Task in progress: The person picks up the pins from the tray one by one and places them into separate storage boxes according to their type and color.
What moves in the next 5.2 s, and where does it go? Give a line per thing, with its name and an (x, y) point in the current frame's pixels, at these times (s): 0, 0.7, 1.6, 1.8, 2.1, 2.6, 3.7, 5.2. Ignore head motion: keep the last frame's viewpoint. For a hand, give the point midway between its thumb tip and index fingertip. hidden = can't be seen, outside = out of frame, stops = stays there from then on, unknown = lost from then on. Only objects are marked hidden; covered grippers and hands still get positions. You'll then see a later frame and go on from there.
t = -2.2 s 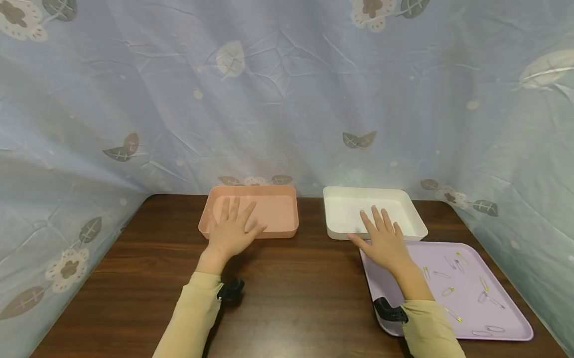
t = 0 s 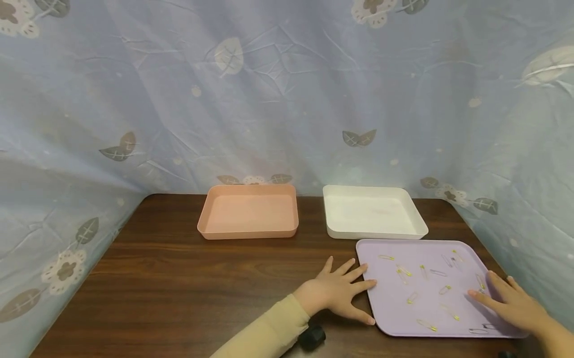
purple tray: (439, 286) (403, 286) (353, 284) (347, 284) (334, 283) (313, 283) (303, 282) (303, 282)
left hand: (375, 299) (338, 298) unknown

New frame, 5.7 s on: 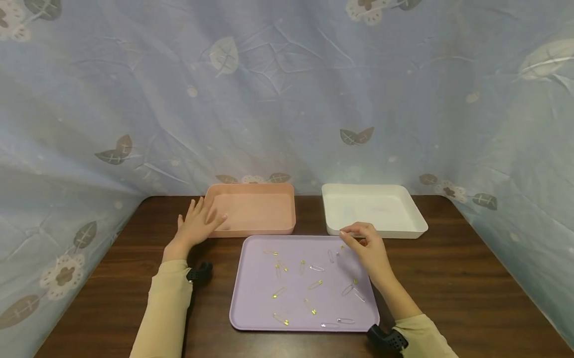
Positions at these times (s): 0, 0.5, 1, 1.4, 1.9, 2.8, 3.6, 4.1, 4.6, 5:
silver safety pin: (317, 267) (317, 267) (317, 267) (315, 268) (315, 269) (317, 259) (307, 241) (290, 220) (277, 204) (270, 204)
right hand: (340, 232) (325, 249) (320, 267) (322, 270) (323, 271) (325, 261) (314, 240) (295, 222) (284, 205) (276, 201)

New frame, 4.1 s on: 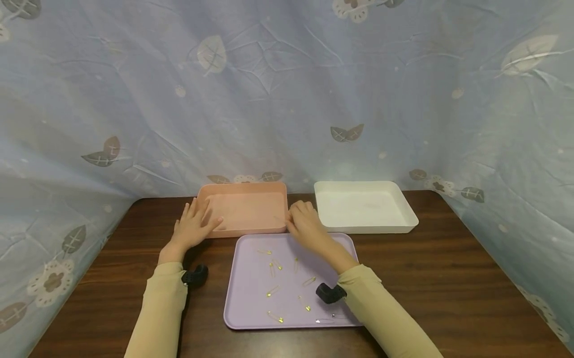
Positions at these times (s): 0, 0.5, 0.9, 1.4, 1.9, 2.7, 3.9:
silver safety pin: (282, 219) (269, 203) (262, 203) (257, 206) (256, 213) stops
right hand: (287, 221) (277, 204) (268, 200) (262, 200) (263, 201) (291, 207) (334, 224)

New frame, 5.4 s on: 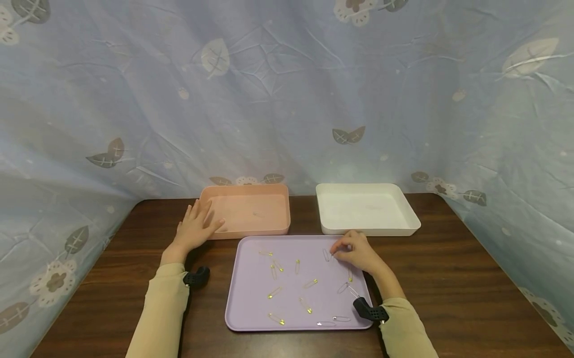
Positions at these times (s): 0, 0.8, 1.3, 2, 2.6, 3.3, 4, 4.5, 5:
silver safety pin: (335, 258) (328, 258) (329, 257) (328, 246) (315, 232) (301, 226) (285, 216) (277, 210) (270, 202)
right hand: (333, 254) (334, 258) (336, 257) (335, 249) (322, 235) (307, 228) (291, 220) (283, 212) (275, 203)

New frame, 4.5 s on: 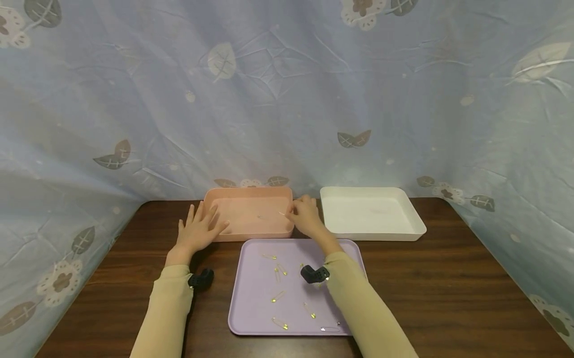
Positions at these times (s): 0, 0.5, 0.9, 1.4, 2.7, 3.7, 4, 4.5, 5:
silver safety pin: (282, 213) (274, 205) (272, 206) (274, 212) stops
right hand: (287, 215) (280, 206) (275, 202) (279, 200) (317, 215) (322, 246) (326, 250) (328, 254) (327, 259)

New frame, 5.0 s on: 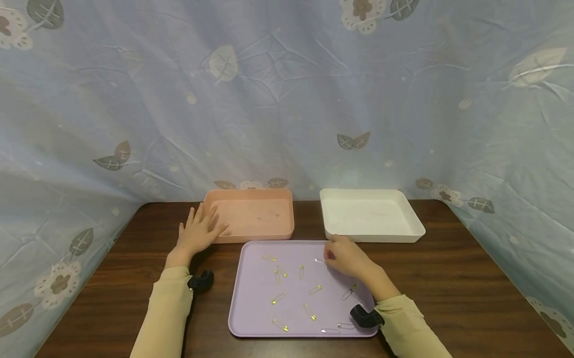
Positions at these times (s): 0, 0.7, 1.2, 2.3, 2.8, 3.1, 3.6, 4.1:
silver safety pin: (320, 261) (319, 261) (317, 254) (292, 229) (279, 215) (273, 207) (265, 201) (259, 201)
right hand: (327, 260) (325, 260) (323, 255) (299, 229) (285, 215) (279, 208) (272, 203) (265, 200)

